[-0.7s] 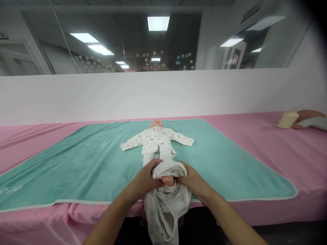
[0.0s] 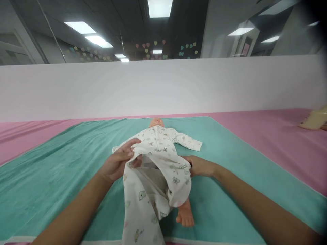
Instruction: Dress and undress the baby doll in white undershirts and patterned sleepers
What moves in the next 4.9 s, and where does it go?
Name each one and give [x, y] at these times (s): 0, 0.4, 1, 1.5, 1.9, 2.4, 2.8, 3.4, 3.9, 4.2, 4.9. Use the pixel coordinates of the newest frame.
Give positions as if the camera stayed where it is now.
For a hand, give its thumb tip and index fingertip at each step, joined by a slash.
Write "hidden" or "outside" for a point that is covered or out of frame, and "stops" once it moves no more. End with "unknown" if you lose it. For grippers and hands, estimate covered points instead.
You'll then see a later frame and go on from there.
patterned white baby pants: [153, 184] [155, 183] [157, 180] [157, 182] [160, 183] [149, 178] [149, 182] [135, 198] [149, 203] [148, 197] [156, 184]
left hand: [135, 155]/[142, 144] [145, 162]/[151, 145] [142, 162]/[148, 149] [142, 169]/[149, 152] [141, 176]/[146, 169] [137, 168]/[141, 165] [142, 171]/[150, 165] [135, 157]/[139, 160] [152, 184]/[150, 172] [147, 164]/[153, 162] [148, 163]/[155, 155]
right hand: [187, 180]/[173, 164] [172, 147]/[168, 154] [174, 152]/[171, 152] [163, 162]/[157, 159] [171, 149]/[157, 159] [166, 153]/[152, 159] [162, 157]/[150, 157] [136, 187]/[139, 184] [155, 186]/[159, 181] [152, 185]/[145, 176] [152, 171]/[144, 168]

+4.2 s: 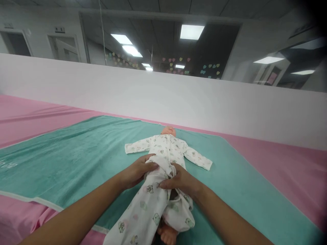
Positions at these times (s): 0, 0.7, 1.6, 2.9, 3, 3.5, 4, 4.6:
patterned white baby pants: [156, 197] [165, 188] [169, 191] [167, 190] [167, 191] [164, 194] [170, 194] [168, 200]
left hand: [161, 166]/[164, 166] [162, 165]/[168, 160] [165, 176]/[172, 176] [161, 170]/[173, 169] [160, 170]/[172, 170] [161, 167]/[172, 169] [166, 187]/[170, 178] [161, 170]/[163, 158]
right hand: [163, 187]/[156, 177] [165, 174]/[155, 169] [164, 176]/[155, 169] [170, 178]/[157, 172] [169, 184]/[156, 172] [165, 195]/[157, 180] [175, 177]/[165, 171] [161, 188]/[155, 167]

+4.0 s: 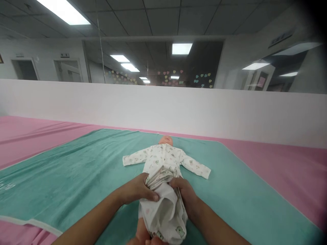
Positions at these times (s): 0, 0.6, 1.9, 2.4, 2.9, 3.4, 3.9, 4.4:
patterned white baby pants: [165, 206] [161, 210] [151, 239] [141, 242] [143, 230] [158, 216] [157, 218] [155, 218]
baby doll: [163, 166] [163, 166] [167, 181] [161, 175] [163, 176] [162, 177] [162, 169] [162, 169]
left hand: [159, 198]/[165, 188] [154, 181]/[158, 168] outside/[148, 232] outside/[155, 243] [147, 228]/[139, 218] [138, 231]/[144, 195] [118, 213]/[124, 211] [160, 183]/[157, 159]
right hand: [169, 188]/[159, 182] [155, 200]/[150, 178] [144, 221]/[143, 208] [150, 215]/[145, 202] [159, 224]/[141, 203] [163, 202]/[151, 197] [163, 185]/[156, 190] [164, 198]/[160, 186]

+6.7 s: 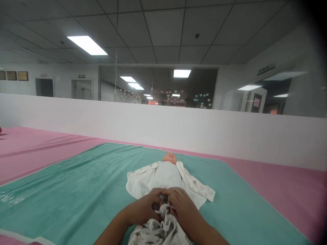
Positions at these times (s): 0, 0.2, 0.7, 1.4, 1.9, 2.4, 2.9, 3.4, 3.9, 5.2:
patterned white baby pants: [159, 230] [163, 227] [164, 214] [169, 220] [169, 218] [165, 215] [166, 213] [175, 212] [182, 215] [179, 220]
baby doll: [168, 185] [168, 185] [165, 185] [169, 183] [168, 181] [167, 181] [168, 180] [172, 180] [175, 179] [172, 183]
left hand: [163, 224]/[167, 216] [163, 205]/[160, 200] [160, 182]/[159, 178] [168, 194]/[165, 194] [160, 180]/[161, 180] [163, 182]/[164, 184] [165, 178]/[166, 178] [163, 178]/[162, 179] [164, 179]/[164, 181] [167, 180]/[162, 183]
right hand: [176, 208]/[167, 203] [173, 198]/[169, 177] [175, 183]/[167, 179] [182, 180]/[180, 171] [179, 183]/[176, 175] [179, 182]/[180, 174] [179, 178]/[179, 175] [186, 176]/[183, 178] [188, 176]/[186, 179] [180, 181]/[176, 173]

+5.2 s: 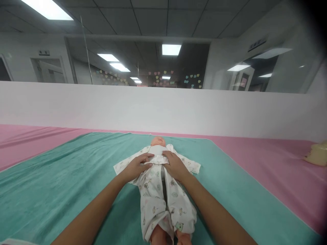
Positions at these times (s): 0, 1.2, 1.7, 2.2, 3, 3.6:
patterned white baby pants: [165, 197] [161, 187] [159, 184] [160, 185] [160, 189] [160, 188]
baby doll: [159, 165] [158, 161] [157, 159] stops
right hand: [167, 162]/[163, 156] [169, 166]/[167, 168] [168, 163]/[165, 166] [171, 163]/[169, 165] [174, 157]/[171, 158] [172, 155]/[169, 156]

